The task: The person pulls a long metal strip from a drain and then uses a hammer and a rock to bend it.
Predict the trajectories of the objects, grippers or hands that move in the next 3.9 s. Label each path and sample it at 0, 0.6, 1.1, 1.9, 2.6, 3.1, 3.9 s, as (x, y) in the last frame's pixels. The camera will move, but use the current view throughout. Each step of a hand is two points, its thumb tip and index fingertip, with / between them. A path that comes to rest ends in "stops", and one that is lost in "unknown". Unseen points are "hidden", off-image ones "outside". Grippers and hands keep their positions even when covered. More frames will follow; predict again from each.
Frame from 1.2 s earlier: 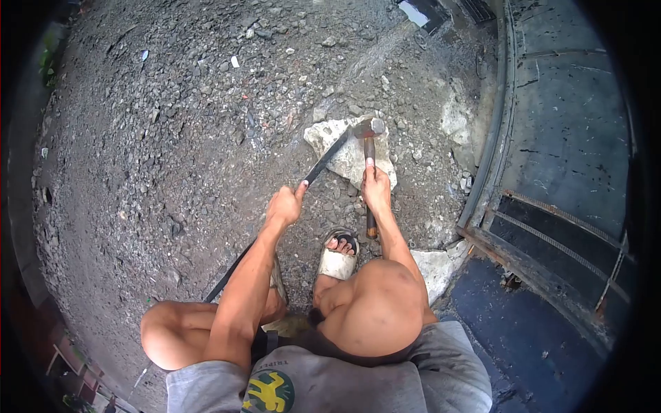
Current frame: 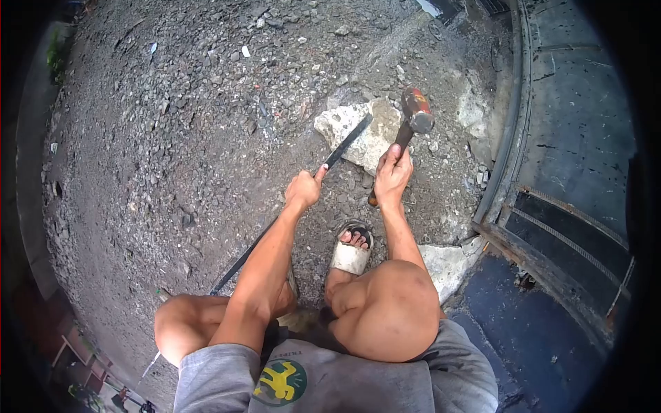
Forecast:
small sledgehammer with wooden handle: (404, 136) (373, 145) (379, 142) (380, 133) (396, 119) (406, 117) (401, 125)
long dark metal strip: (258, 241) (257, 243) (259, 240) (269, 220) stops
right hand: (391, 146)/(384, 158) (371, 155)/(370, 167) (378, 155)/(377, 168) (386, 142)/(380, 159) (398, 126)/(388, 149) (405, 125)/(396, 148) (399, 130)/(395, 151)

